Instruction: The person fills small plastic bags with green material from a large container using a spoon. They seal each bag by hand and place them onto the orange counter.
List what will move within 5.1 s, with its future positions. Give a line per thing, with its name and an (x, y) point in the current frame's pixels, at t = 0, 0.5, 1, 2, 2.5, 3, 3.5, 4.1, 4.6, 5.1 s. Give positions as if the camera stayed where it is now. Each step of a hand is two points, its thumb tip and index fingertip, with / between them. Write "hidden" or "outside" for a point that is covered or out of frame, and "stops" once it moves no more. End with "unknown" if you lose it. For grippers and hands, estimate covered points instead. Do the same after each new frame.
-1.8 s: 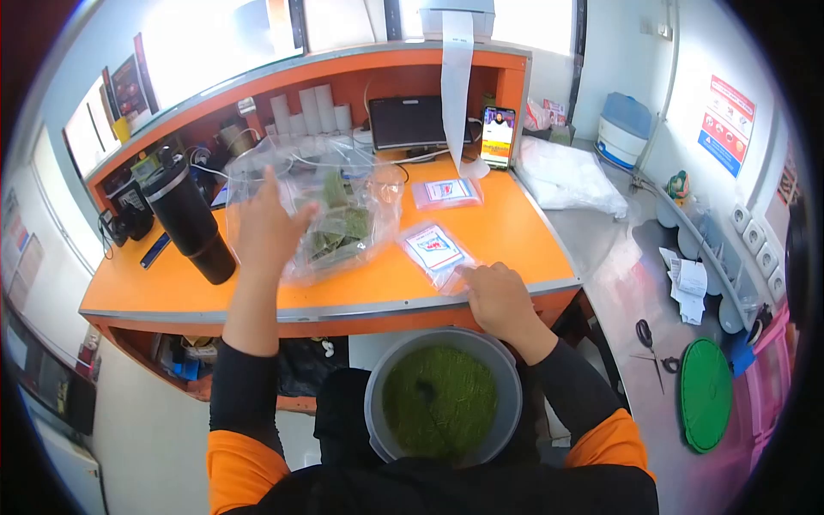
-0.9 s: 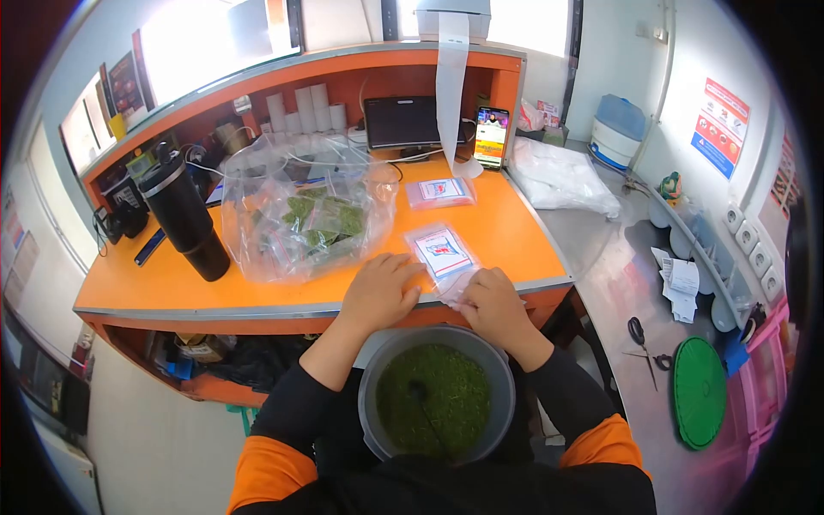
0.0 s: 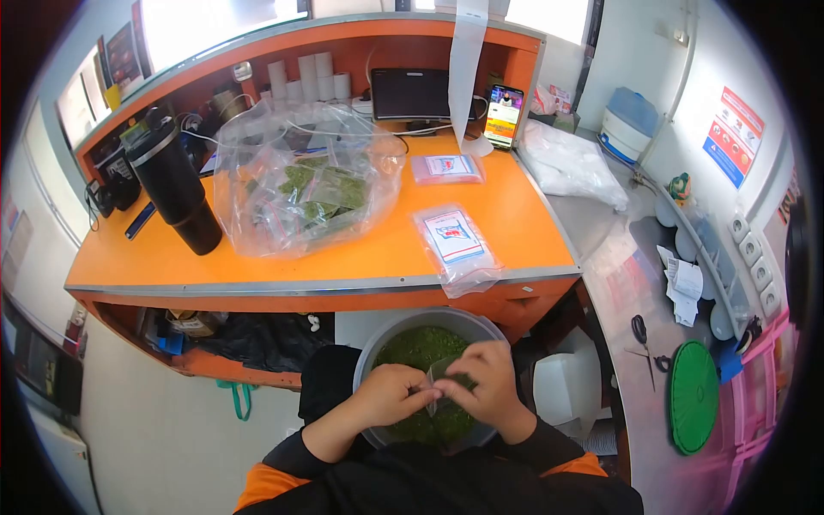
black spoon: hidden hidden hidden (415, 384) (410, 408) (471, 371) (474, 353) (428, 421) stops
small clear zip bag: (439, 384) (427, 395) (423, 400) (350, 379) (368, 380) (406, 371) (419, 372) (427, 387) (436, 393) (310, 179)
left hand: (438, 399)/(425, 396) (420, 401)/(407, 398) (421, 397)/(412, 398) (356, 427)/(374, 350) (391, 417)/(378, 344) (425, 394)/(411, 345) (436, 393)/(421, 351) (435, 384)/(433, 365) (433, 387)/(433, 382) (294, 182)/(270, 150)
right hand: (448, 374)/(458, 366) (438, 404)/(443, 400) (429, 419)/(430, 411) (431, 417)/(435, 410) (431, 414)/(432, 412) (500, 380)/(498, 375) (494, 365)/(496, 354) (451, 378)/(451, 373) (447, 383)/(443, 374) (481, 288)/(478, 278)

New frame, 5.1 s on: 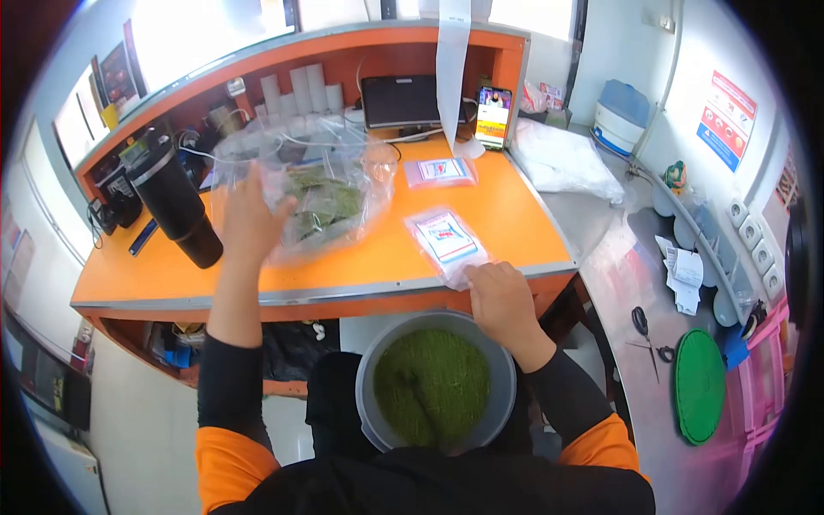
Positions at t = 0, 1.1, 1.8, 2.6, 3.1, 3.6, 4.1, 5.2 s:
black spoon: (420, 400) hidden hidden hidden (406, 385) (424, 412) (473, 355) (439, 400)
small clear zip bag: hidden (470, 384) (445, 401) (406, 404) (331, 383) (370, 391) (413, 371) (439, 389)
left hand: (288, 194)/(264, 165) (454, 380)/(461, 370) (442, 417)/(436, 419) (415, 437)/(431, 397) (334, 417)/(355, 357) (379, 427)/(386, 360) (430, 391)/(416, 347) (429, 386)/(425, 380)
right hand: (475, 287)/(472, 278) (476, 351)/(485, 362) (444, 411)/(447, 412) (432, 425)/(420, 415) (427, 403)/(426, 392) (443, 409)/(444, 408) (500, 360)/(498, 352) (452, 372)/(450, 363)

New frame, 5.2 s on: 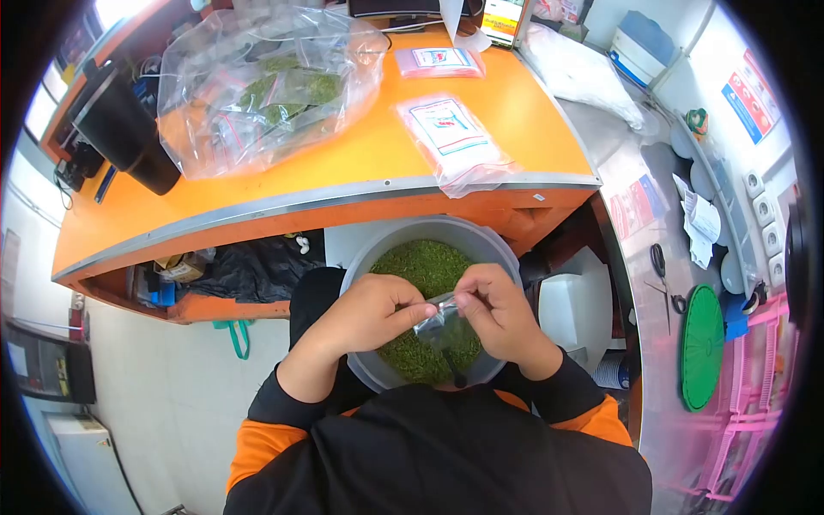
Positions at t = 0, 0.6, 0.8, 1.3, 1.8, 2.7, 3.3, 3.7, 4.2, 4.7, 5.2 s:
black spoon: (449, 362) (449, 362) (449, 362) (449, 362) (449, 362) (449, 362) (449, 362) (449, 362) (449, 362) (418, 298) (419, 351)
small clear zip bag: (442, 321) (408, 254) (273, 57) hidden hidden hidden hidden hidden hidden hidden hidden
small clear zip bag: hidden hidden hidden hidden (494, 201) (454, 314) (439, 335) (428, 335) (370, 312) (310, 324) (317, 323)
left hand: (429, 317)/(423, 308) (382, 238)/(386, 232) (225, 66)/(205, 48) (445, 188)/(430, 132) (471, 272)/(461, 232) (446, 337)/(444, 339) (426, 341)/(412, 343) (422, 333)/(415, 331) (375, 352)/(395, 291) (271, 329)/(337, 273) (284, 317)/(343, 271)
right hand: (458, 300)/(456, 288) (501, 220)/(499, 206) (493, 188)/(490, 175) (482, 172)/(487, 173) (491, 210)/(508, 222) (468, 304)/(495, 306) (452, 342)/(461, 341) (441, 356)/(438, 342) (454, 320)/(459, 307) (452, 304)/(453, 295) (447, 347)/(448, 346)

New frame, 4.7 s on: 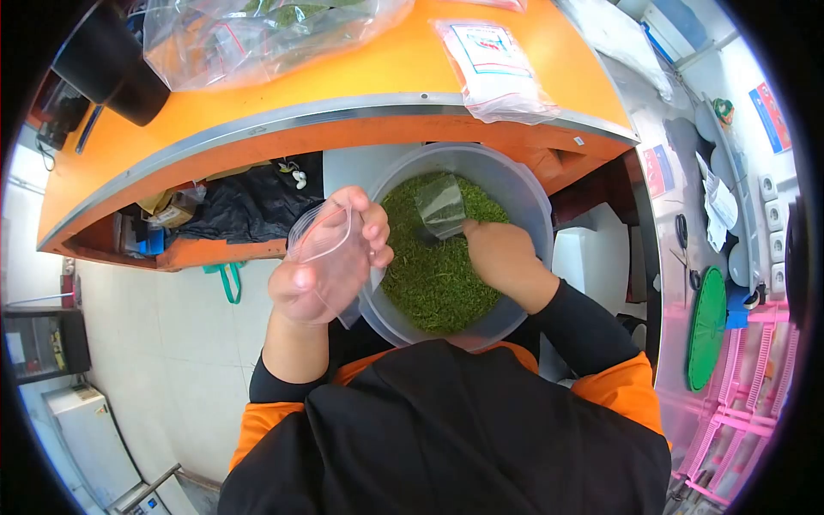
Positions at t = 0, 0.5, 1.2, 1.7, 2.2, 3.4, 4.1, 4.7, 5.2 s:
black spoon: (440, 236) (440, 296) (522, 251) (519, 255) (484, 318) (484, 318) hidden hidden hidden
small clear zip bag: (330, 261) (335, 261) (433, 257) (443, 263) (458, 279) outside hidden hidden hidden
small clear zip bag: (440, 207) (440, 207) (440, 207) (440, 207) (440, 207) (438, 231) (526, 249) (496, 306) (493, 311)
left hand: (276, 271)/(365, 195) (293, 253)/(369, 195) (455, 299)/(444, 220) (464, 289)/(447, 232) (480, 294)/(482, 221) outside (485, 279)/(493, 270) (478, 289)/(465, 292) (491, 289)/(489, 247)
right hand: (477, 244)/(477, 235) (472, 293)/(471, 292) (560, 267)/(559, 260) (550, 267)/(552, 250) (487, 289)/(487, 280) (440, 203)/(441, 196) (542, 227)/(564, 228) (492, 284)/(490, 288) (489, 312)/(486, 302)

